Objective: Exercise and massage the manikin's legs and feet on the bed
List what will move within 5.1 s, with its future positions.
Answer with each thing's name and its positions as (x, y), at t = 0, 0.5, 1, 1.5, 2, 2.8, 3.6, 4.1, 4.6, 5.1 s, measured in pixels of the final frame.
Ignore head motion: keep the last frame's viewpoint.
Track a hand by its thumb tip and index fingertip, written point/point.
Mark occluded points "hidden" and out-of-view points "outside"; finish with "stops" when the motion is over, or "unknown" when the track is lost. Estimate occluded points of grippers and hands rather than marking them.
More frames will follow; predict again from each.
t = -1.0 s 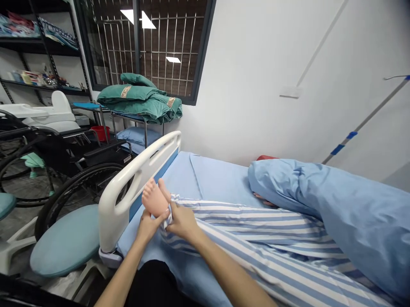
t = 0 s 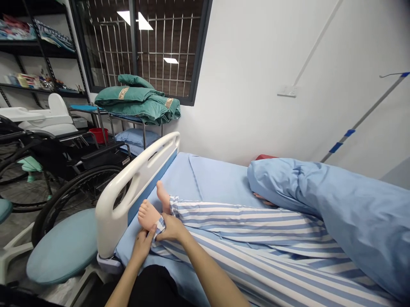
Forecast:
manikin leg in striped pajamas: (243, 264) (246, 266) (249, 276) stops
manikin leg in striped pajamas: (243, 220) (243, 220) (243, 220) (243, 220) (253, 218) (262, 194) (257, 201) (253, 209) (273, 189) (260, 195)
left hand: (155, 225)/(156, 225) (148, 230)/(151, 231) (143, 232)/(145, 237) (200, 210)/(201, 201) (184, 210)/(185, 203) (204, 207)/(201, 199) (194, 209)/(194, 201) (188, 203)/(188, 197) (216, 211)/(213, 204) (201, 208)/(200, 202)
right hand: (156, 239)/(161, 222) (158, 248)/(160, 227) (209, 234)/(207, 233) (237, 234)/(239, 238) (237, 236)/(237, 239) (251, 207)/(248, 202) (243, 217)/(239, 212) (235, 220)/(233, 221) (270, 206)/(268, 196) (255, 213)/(252, 207)

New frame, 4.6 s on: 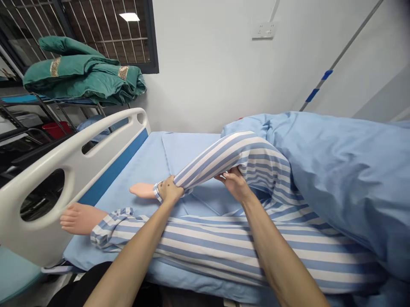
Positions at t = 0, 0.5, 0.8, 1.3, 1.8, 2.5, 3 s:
manikin leg in striped pajamas: (234, 152) (221, 162) (211, 182) (224, 156) (234, 151) (207, 187) (204, 185)
left hand: (179, 189)/(176, 182) (161, 190)/(161, 183) (141, 182)/(144, 176) (162, 182)/(162, 175) (177, 190)/(177, 182) (142, 190)/(146, 182) (143, 195)/(147, 182)
right hand: (224, 173)/(223, 162) (210, 183)/(209, 177) (195, 199)/(193, 197) (218, 179)/(217, 174) (222, 177)/(222, 159) (194, 206)/(194, 202) (194, 208)/(194, 204)

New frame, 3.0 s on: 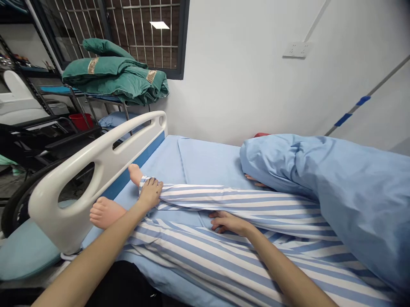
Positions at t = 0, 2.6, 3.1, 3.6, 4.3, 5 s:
manikin leg in striped pajamas: (218, 260) (252, 252) (223, 261) (285, 250) (291, 250) (240, 274)
manikin leg in striped pajamas: (224, 200) (219, 213) stops
left hand: (160, 198)/(165, 186) (165, 251)/(171, 234) (147, 248)/(155, 228) (181, 256)/(187, 232) (192, 259)/(193, 235) (146, 244)/(154, 229)

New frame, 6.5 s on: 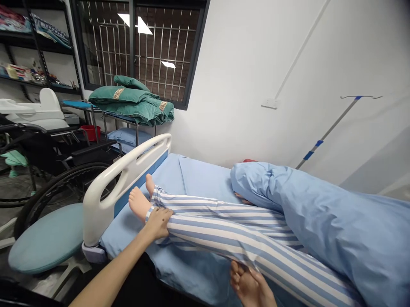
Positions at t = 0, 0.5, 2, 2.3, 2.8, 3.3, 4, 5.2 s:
manikin leg in striped pajamas: (247, 245) (229, 249) (226, 257) (207, 250) stops
left hand: (167, 230)/(174, 216) (158, 220)/(167, 211) (154, 232)/(163, 221) (155, 233)/(163, 222) (155, 235)/(164, 222) (153, 235)/(165, 220) (155, 235)/(169, 217) (175, 208)/(179, 196)
right hand: (248, 265)/(237, 264) (230, 265)/(226, 265) (214, 268)/(218, 282) (213, 212)/(218, 223) (210, 183)/(214, 187) (207, 195)/(208, 197) (212, 193)/(214, 197) (191, 183)/(191, 187)

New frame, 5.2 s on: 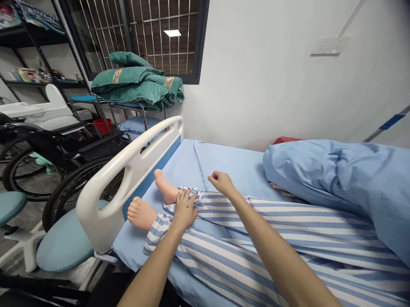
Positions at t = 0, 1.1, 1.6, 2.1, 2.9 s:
manikin leg in striped pajamas: (259, 213) (245, 212) (239, 212) (238, 214) (235, 214)
right hand: (211, 177)/(213, 182) (171, 197)/(172, 192) (178, 205)/(176, 201) (177, 200)/(177, 195) (174, 199)/(176, 194)

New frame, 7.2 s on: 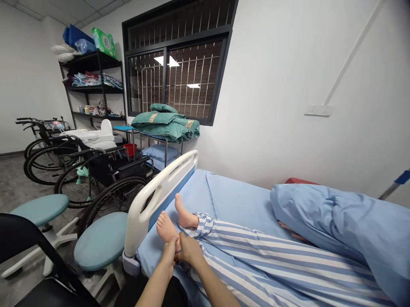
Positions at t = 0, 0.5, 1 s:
left hand: (175, 235)/(175, 238) (178, 258)/(175, 252) (176, 258)/(175, 252)

